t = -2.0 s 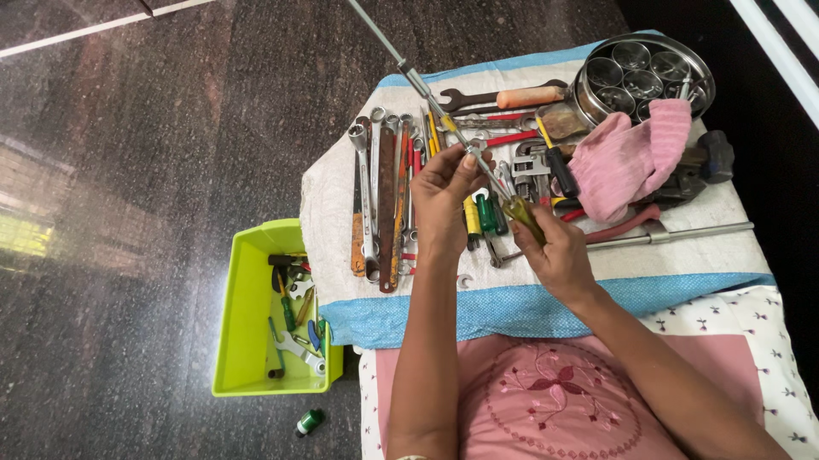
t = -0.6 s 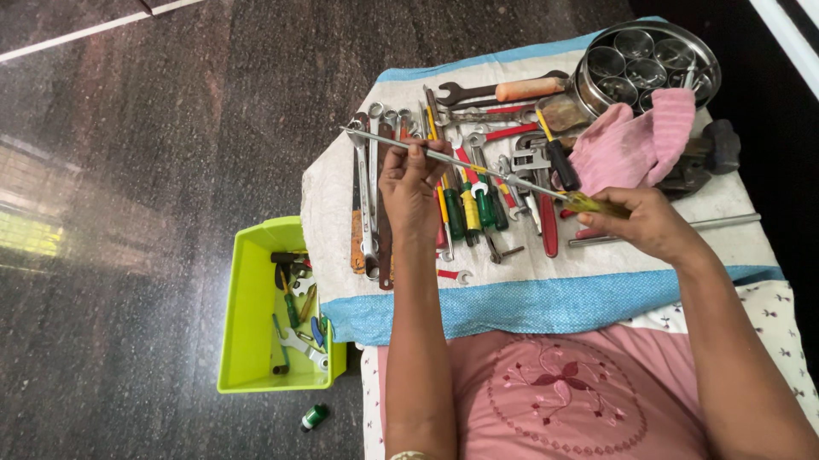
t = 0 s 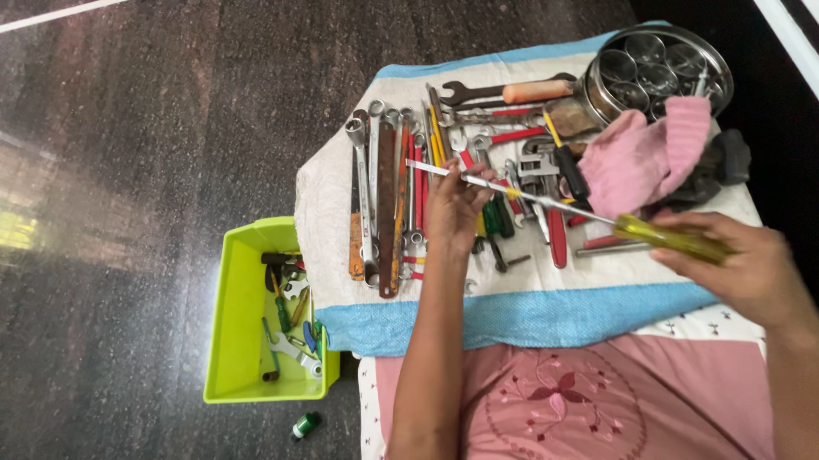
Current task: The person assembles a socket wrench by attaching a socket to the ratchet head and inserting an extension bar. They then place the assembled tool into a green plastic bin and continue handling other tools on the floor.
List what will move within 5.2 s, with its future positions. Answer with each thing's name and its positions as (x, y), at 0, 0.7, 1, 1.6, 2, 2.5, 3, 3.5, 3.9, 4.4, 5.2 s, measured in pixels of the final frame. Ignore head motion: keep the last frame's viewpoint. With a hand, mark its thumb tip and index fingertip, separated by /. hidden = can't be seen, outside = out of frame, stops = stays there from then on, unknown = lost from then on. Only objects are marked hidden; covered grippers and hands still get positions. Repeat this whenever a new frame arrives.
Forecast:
translucent yellow screwdriver handle: (668, 239) (578, 269) (558, 252) (517, 233) (529, 270) (553, 273) (507, 214) (527, 266) (533, 221) (521, 227) (520, 186)
plain steel socket shaft: (569, 208) (508, 235) (503, 218) (490, 228) (482, 234) (455, 213) (473, 205) (483, 250) (502, 211) (487, 213) (494, 169)
steel socket shaft with yellow band: (504, 189) (450, 207) (435, 180) (447, 137) (431, 190) (394, 166) (441, 173) (448, 211) (481, 170) (455, 173) (480, 183)
thin steel screwdriver blade: (435, 170) (370, 175) (377, 150) (399, 78) (373, 143) (318, 119) (370, 131) (286, 103) (443, 127) (415, 134) (454, 177)
left hand: (456, 167)/(463, 164) (361, 168)/(397, 184) (414, 161)/(443, 178) (470, 161)/(484, 174) (360, 145)/(377, 130) (305, 116)/(319, 115) (358, 123)/(371, 123) (306, 99)/(314, 99) (443, 134)/(459, 135) (411, 133)/(427, 134) (450, 159)/(463, 148)
right hand: (665, 264)/(667, 228) (570, 289)/(581, 272) (561, 268)/(569, 242) (511, 249)/(518, 227) (523, 284)/(518, 283) (545, 290)/(538, 286) (488, 230)/(490, 234) (501, 272)/(504, 274) (510, 228)/(518, 240) (497, 239)/(505, 245) (496, 198)/(495, 194)

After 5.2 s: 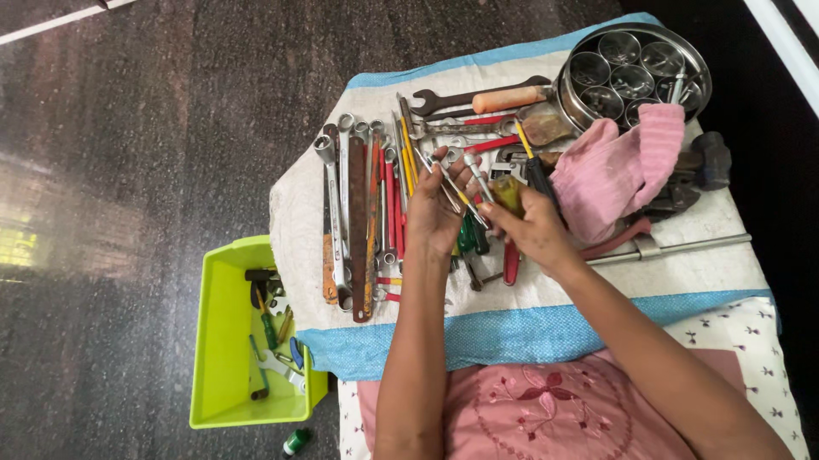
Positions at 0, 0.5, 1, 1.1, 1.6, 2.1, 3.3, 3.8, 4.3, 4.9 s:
translucent yellow screwdriver handle: (507, 195) (519, 202) (496, 224) (499, 211) (535, 181) (538, 191) (448, 181) stops
plain steel socket shaft: (479, 178) (484, 217) (462, 194) (466, 188) (463, 190) (468, 197) (497, 183) stops
steel socket shaft with yellow band: (463, 195) (470, 208) (453, 197) (456, 188) (452, 189) (466, 199) (489, 192) stops
thin steel screwdriver blade: (439, 183) (458, 198) (438, 188) (445, 182) (446, 180) hidden hidden hidden hidden hidden
pink cloth: (614, 170) (614, 170) (614, 170) (614, 170) (614, 170) (614, 170) (614, 170) hidden hidden (654, 153)
green screwdriver with yellow shaft: (266, 322) (266, 322) (266, 322) (266, 322) (266, 322) (266, 322) (266, 322) (266, 322) (247, 319) (222, 315)
small amber-handled screwdriver: (284, 325) (284, 325) (284, 325) (284, 325) (284, 325) (284, 325) hidden hidden hidden (212, 313)
left hand: (434, 165)/(447, 151) (476, 182)/(476, 163) (451, 172)/(455, 159) (463, 177)/(465, 159) (464, 190)/(466, 179) (465, 199)/(454, 179) (251, 257)/(245, 248) (305, 306)/(303, 303) (288, 301)/(268, 300) (230, 326)/(221, 338)
right hand: (482, 207)/(482, 202) (497, 211)/(503, 199) (475, 238)/(482, 231) (480, 224)/(481, 215) (533, 179)/(536, 134) (536, 190)/(541, 146) (454, 202)/(454, 180) unknown

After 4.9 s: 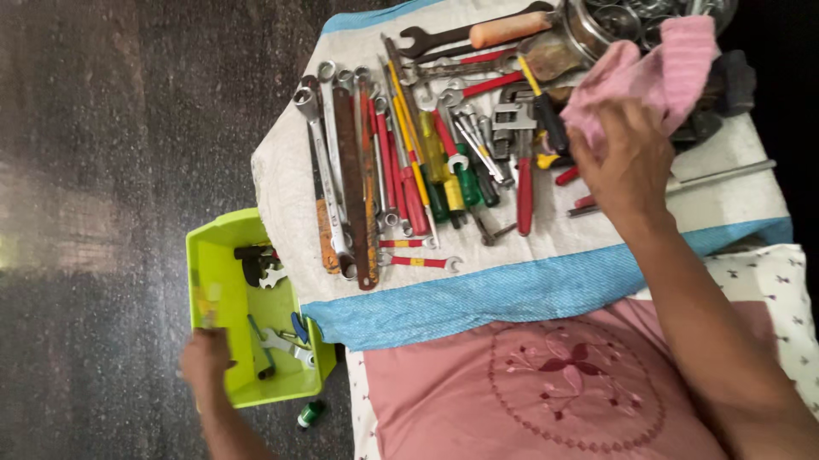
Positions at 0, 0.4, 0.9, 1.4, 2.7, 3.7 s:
pink cloth: (636, 87) (610, 93) (507, 73) (568, 15) (479, 104) (526, 96)
green screwdriver with yellow shaft: (211, 313) (365, 91) (433, 102) (488, 111) hidden (466, 124)
small amber-handled screwdriver: (201, 313) (307, 255) (506, 147) (466, 136) hidden (447, 144)
left hand: (222, 325)/(215, 338) (366, 120)/(371, 111) (522, 153)/(525, 144) (486, 144)/(483, 131) (481, 145)/(477, 135) (465, 146)/(463, 143)
right hand: (574, 133)/(591, 114) (625, 102)/(647, 85) (528, 86)/(525, 78) (588, 21)/(581, 14) (486, 125)/(476, 121) (527, 110)/(528, 95)

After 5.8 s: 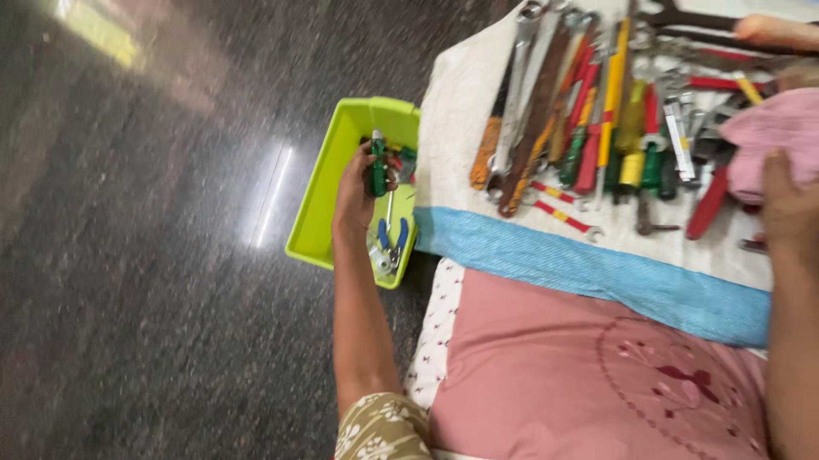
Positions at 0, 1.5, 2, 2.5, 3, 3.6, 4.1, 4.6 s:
steel socket shaft with yellow band: (678, 138) hidden (658, 139) (747, 136) (751, 128) (719, 132) (755, 112) (809, 130)
pink cloth: (774, 141) outside outside stops
green screwdriver handle: (376, 169) (633, 148) (644, 163) (641, 166) (644, 161) (641, 155) (661, 157) (715, 176)
left hand: (368, 158)/(379, 145) (643, 157)/(642, 127) (651, 175)/(658, 141) (655, 178)/(666, 149) (655, 177)/(668, 146) (651, 172)/(661, 143) (686, 171)/(689, 134) (720, 185)/(735, 167)
right hand: (771, 186)/(802, 196) (675, 158)/(688, 153) (685, 160)/(686, 162) (804, 142)/(782, 142) (745, 140)/(747, 128) (708, 144)/(714, 136) (737, 131)/(738, 127) outside

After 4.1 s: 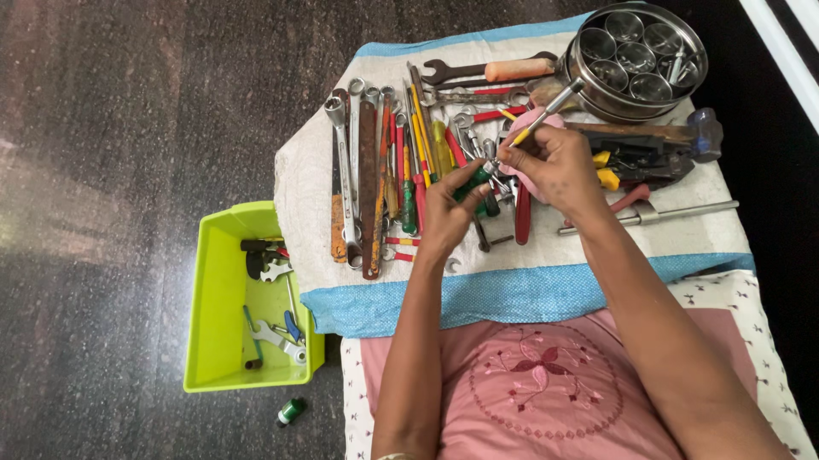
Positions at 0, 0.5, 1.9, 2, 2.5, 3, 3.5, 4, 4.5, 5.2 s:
steel socket shaft with yellow band: (527, 130) (559, 137) (537, 143) (529, 145) (517, 146) (449, 134) (473, 180) (489, 182) (498, 177) (505, 179)
thin steel screwdriver blade: hidden hidden hidden hidden hidden (479, 171) (525, 143) (583, 106) (599, 104) (590, 90)
green screwdriver handle: (472, 183) (505, 190) (495, 174) (487, 176) (478, 172) (433, 185) (445, 194) (456, 203) (464, 203) hidden
left hand: (492, 189)/(484, 160) (506, 196)/(517, 179) (492, 186)/(492, 158) (486, 186)/(488, 160) (474, 177)/(471, 156) (452, 170)/(454, 167) (464, 197)/(467, 198) (475, 200)/(473, 200) (483, 195)/(481, 192) (490, 195)/(491, 199)
right hand: (502, 154)/(505, 149) (585, 119)/(566, 102) (557, 127)/(542, 117) (568, 125)/(554, 114) (548, 124)/(543, 122) (486, 171)/(492, 163) (537, 124)/(522, 134) (552, 130)/(544, 122) (552, 135)/(550, 123) (550, 130)/(543, 126)

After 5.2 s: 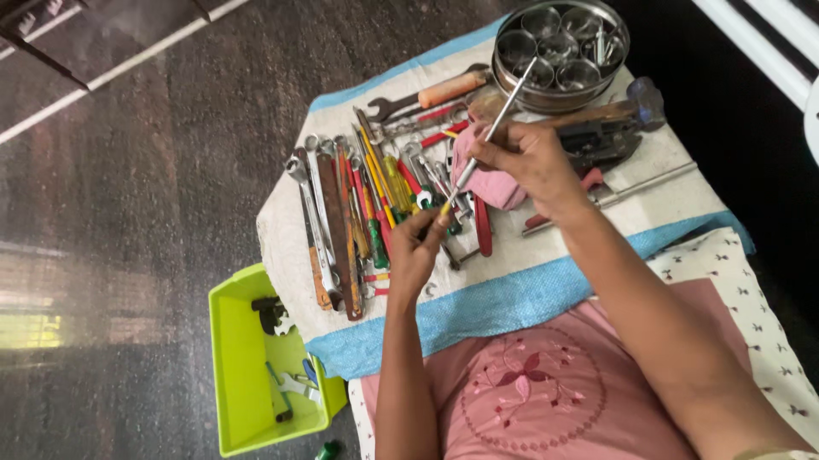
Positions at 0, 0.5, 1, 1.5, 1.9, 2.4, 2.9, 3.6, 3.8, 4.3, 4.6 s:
translucent yellow screwdriver handle: (397, 184) (397, 184) (397, 184) (397, 184) (397, 184) (397, 184) (397, 184) (386, 168) (399, 173) (419, 197) (416, 198)
plain steel socket shaft: (442, 195) (442, 195) (442, 195) (442, 195) (442, 195) hidden hidden (429, 167) (439, 158) (422, 154) (431, 153)
steel socket shaft with yellow band: (450, 202) (461, 205) (466, 211) (388, 183) (380, 183) (375, 192) (375, 192) hidden hidden hidden hidden
thin steel screwdriver blade: (511, 98) (503, 102) (489, 113) (365, 133) (360, 137) hidden hidden hidden hidden hidden hidden
green screwdriver handle: hidden hidden (448, 284) (422, 250) (405, 232) (404, 240) (404, 240) hidden hidden hidden hidden
left hand: (446, 218)/(451, 219) (456, 221)/(467, 233) (462, 228)/(474, 237) (422, 209)/(405, 194) (395, 238)/(378, 203) (391, 231)/(379, 207) (373, 234)/(365, 214) (398, 187)/(393, 182) (400, 196)/(387, 174) (424, 218)/(414, 193) (421, 219)/(412, 193)
right hand: (478, 148)/(474, 144) (490, 127)/(478, 124) (485, 123)/(473, 126) (466, 176)/(465, 160) (484, 190)/(479, 158) (439, 198)/(441, 187) (435, 186)/(444, 176) (452, 149)/(448, 146) (463, 143)/(460, 117) (457, 130)/(469, 103) (449, 137)/(460, 118)

